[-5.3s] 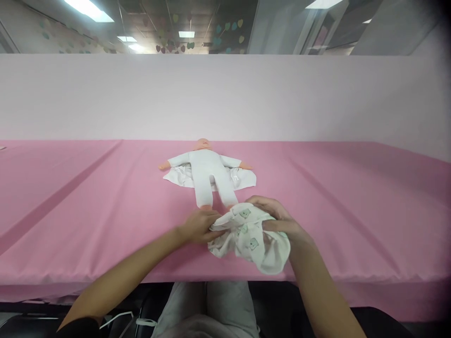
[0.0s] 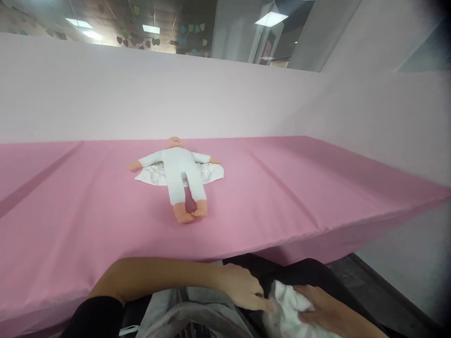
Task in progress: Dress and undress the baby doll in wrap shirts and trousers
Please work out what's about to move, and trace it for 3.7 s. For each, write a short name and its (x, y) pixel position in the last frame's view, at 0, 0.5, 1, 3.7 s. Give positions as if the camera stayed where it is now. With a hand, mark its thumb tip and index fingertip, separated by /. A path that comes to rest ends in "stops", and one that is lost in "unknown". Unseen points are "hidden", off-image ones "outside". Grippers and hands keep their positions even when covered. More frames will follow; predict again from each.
baby doll with white cloth body: (180, 165) (180, 165) (180, 165) (125, 166)
white baby trousers with green print: (292, 312) (305, 300) (323, 284) hidden
left hand: (278, 318)/(260, 314) (268, 336)/(250, 332) (262, 240)/(264, 252) (118, 171)/(109, 163)

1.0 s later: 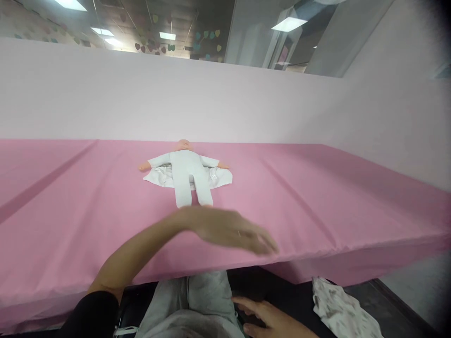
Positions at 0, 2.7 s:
baby doll with white cloth body: (187, 167) (135, 165)
left hand: (273, 253)/(274, 266) (128, 169)/(120, 161)
right hand: (247, 331)/(232, 301) (142, 163)/(150, 159)

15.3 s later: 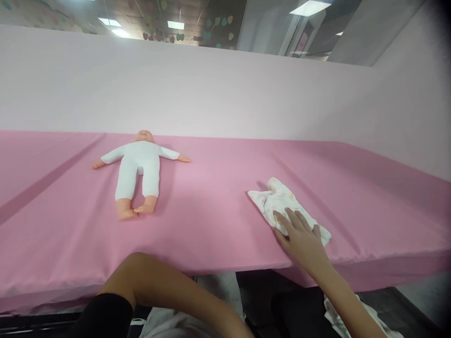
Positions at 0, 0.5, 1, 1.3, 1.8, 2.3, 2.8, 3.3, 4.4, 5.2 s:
cream wrap shirt with yellow print: (280, 206) (312, 191) (354, 171) (255, 130) (201, 145) (191, 159) (208, 172) (198, 168) (226, 176) (221, 166)
folded baby trousers with yellow print: (319, 232) (325, 214) stops

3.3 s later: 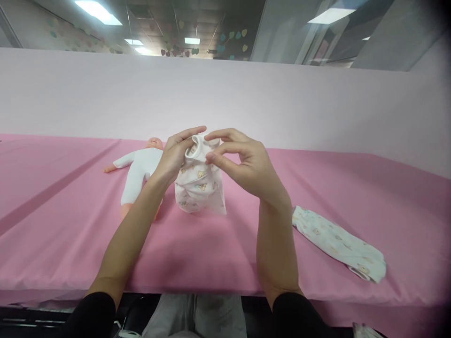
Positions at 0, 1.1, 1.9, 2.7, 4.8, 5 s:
cream wrap shirt with yellow print: (199, 178) (229, 188) (224, 177) (218, 173) (216, 200) (217, 194)
left hand: (197, 141)/(207, 130) (228, 171)/(216, 180) (178, 140)/(188, 132) (171, 143)/(181, 132) (191, 187)/(185, 186) (189, 184)/(182, 179)
right hand: (205, 154)/(208, 161) (254, 122)/(249, 123) (259, 143)/(281, 160) (273, 153)/(262, 153) (246, 184)/(247, 184) (257, 176)/(257, 177)

